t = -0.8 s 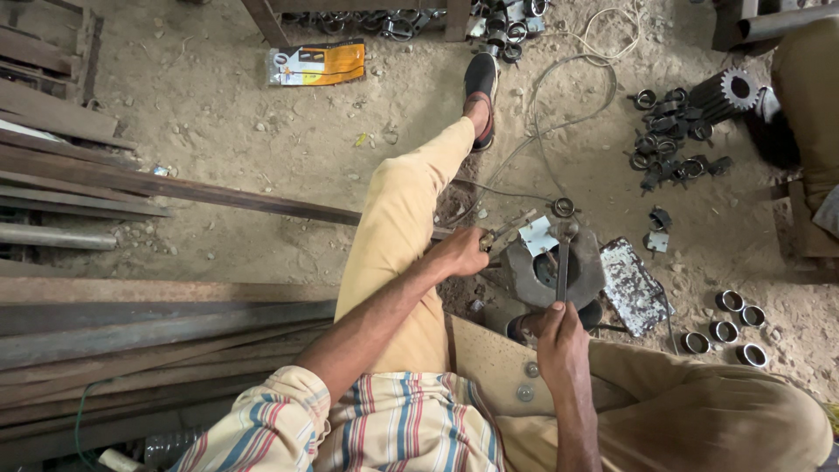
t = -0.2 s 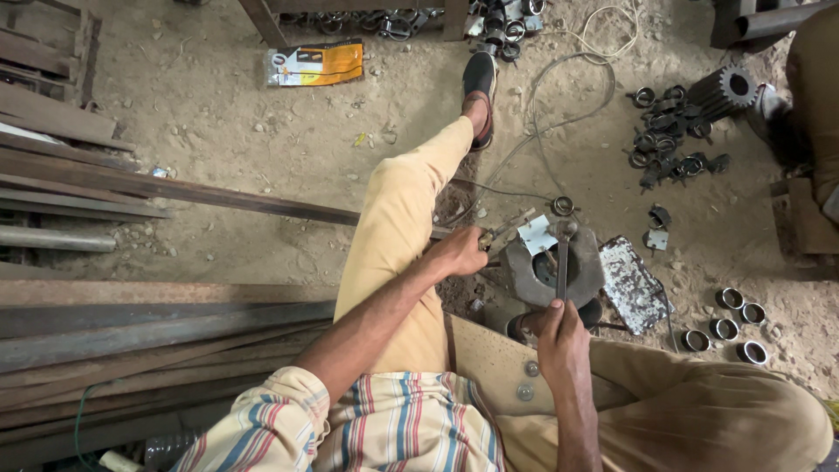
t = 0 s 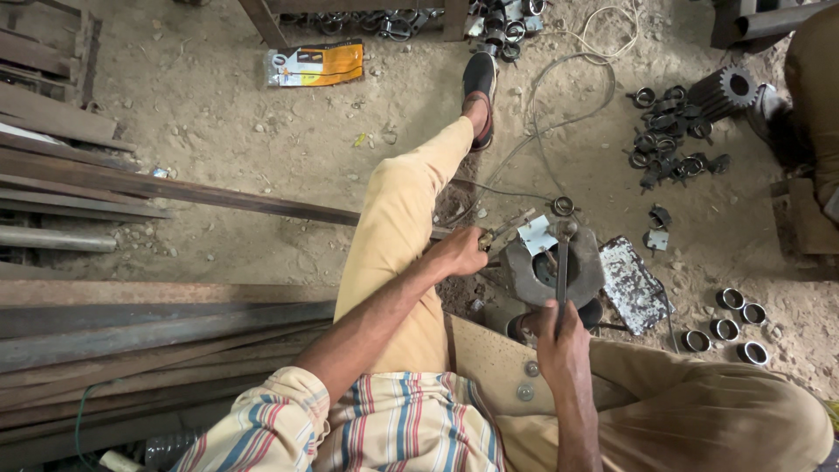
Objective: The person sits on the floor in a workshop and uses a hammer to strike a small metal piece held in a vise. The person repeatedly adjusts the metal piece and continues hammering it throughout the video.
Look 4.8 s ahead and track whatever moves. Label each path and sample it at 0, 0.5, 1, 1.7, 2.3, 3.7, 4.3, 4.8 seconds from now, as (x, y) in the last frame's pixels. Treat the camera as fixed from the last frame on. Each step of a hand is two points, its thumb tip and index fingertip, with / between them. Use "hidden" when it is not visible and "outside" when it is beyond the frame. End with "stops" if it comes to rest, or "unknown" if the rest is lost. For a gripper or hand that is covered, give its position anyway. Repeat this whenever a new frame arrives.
metal hammer: (562, 262) (561, 263) (562, 263) (563, 258) (631, 257) (582, 246) (578, 239) (554, 262)
right hand: (549, 303)/(551, 311) (545, 305)/(554, 308) (539, 307)/(550, 314) (555, 298)/(555, 309) (591, 294)/(588, 294) (566, 298)/(569, 292) (559, 289)/(563, 283) (545, 314)/(562, 300)

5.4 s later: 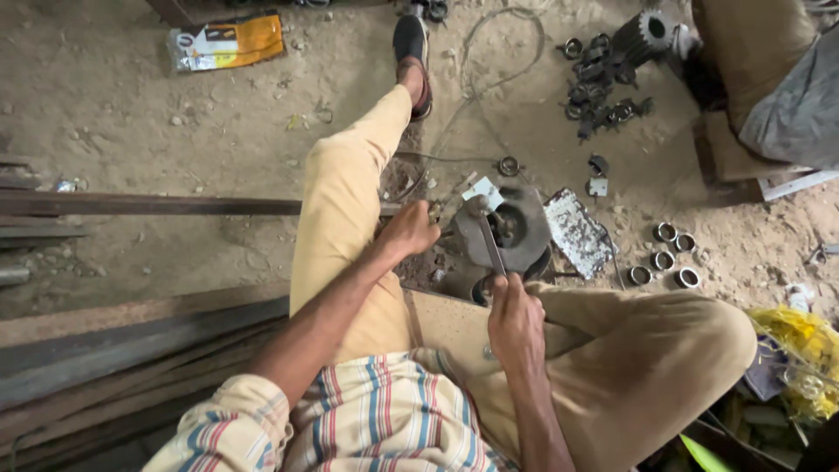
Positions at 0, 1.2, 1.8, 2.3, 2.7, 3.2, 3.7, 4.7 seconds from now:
metal hammer: (488, 236) (502, 231) (575, 250) (504, 226) (521, 227) (493, 237) (493, 236) (507, 239)
locking pliers: (447, 203) (439, 194) (438, 198) (426, 192) (418, 198) (415, 195) stops
small square metal plate: (484, 193) (476, 188) (475, 189) (461, 173) (442, 155) stops
left hand: (434, 224)/(428, 218) (427, 217)/(419, 212) (425, 219)/(416, 214) (421, 218)/(424, 219) (413, 219)/(425, 212) (414, 217)/(422, 213) stops
right hand: (500, 282)/(508, 275) (508, 284)/(517, 276) (538, 287)/(526, 288) (510, 267)/(505, 273) (521, 271)/(510, 282) (498, 277)/(496, 283) (501, 273)/(501, 282) (514, 278)/(514, 280)

